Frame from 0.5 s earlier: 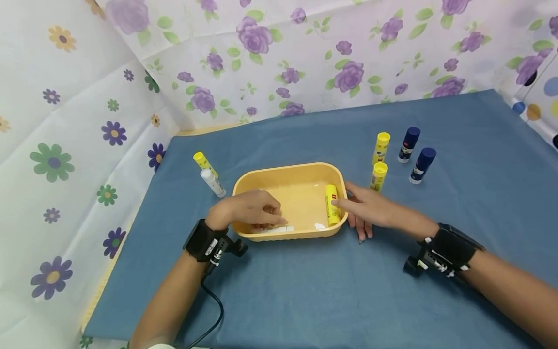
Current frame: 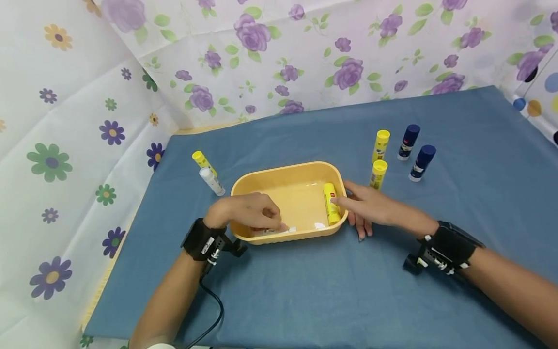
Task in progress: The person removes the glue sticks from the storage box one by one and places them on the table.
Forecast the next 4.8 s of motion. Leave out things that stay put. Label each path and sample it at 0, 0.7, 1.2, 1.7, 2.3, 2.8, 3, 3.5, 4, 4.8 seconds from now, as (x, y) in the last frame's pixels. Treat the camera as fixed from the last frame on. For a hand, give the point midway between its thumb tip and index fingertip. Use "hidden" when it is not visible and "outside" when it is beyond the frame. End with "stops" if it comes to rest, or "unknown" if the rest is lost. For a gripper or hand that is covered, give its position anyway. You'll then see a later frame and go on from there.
white glue stick: (275, 231) (277, 228) (278, 225) (278, 224) (278, 221) (276, 217) (270, 206) (267, 194) (267, 195) (243, 192)
left hand: (272, 228) (271, 229) (272, 225) (272, 222) (274, 220) (272, 216) (269, 204) (266, 192) (264, 193) (240, 192)

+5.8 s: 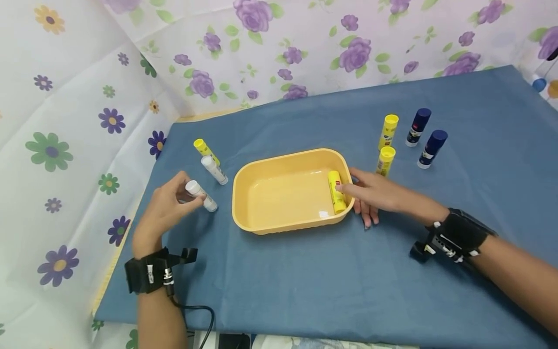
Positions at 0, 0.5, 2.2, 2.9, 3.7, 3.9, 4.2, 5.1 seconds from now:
left hand: (199, 195) (203, 198) (214, 165) (311, 175) (331, 192) (332, 192) (330, 194) (328, 199)

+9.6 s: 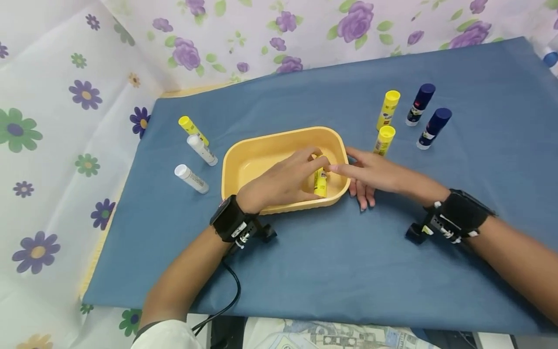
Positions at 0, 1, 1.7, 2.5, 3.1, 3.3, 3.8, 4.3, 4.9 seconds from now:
yellow glue stick: (320, 177) (308, 157) (306, 148) (304, 147) (211, 106) (134, 99) (134, 138) (150, 145) (143, 156)
left hand: (320, 185) (311, 158) (307, 148) (302, 143) (220, 109) (151, 98) (152, 141) (167, 146) (155, 159)

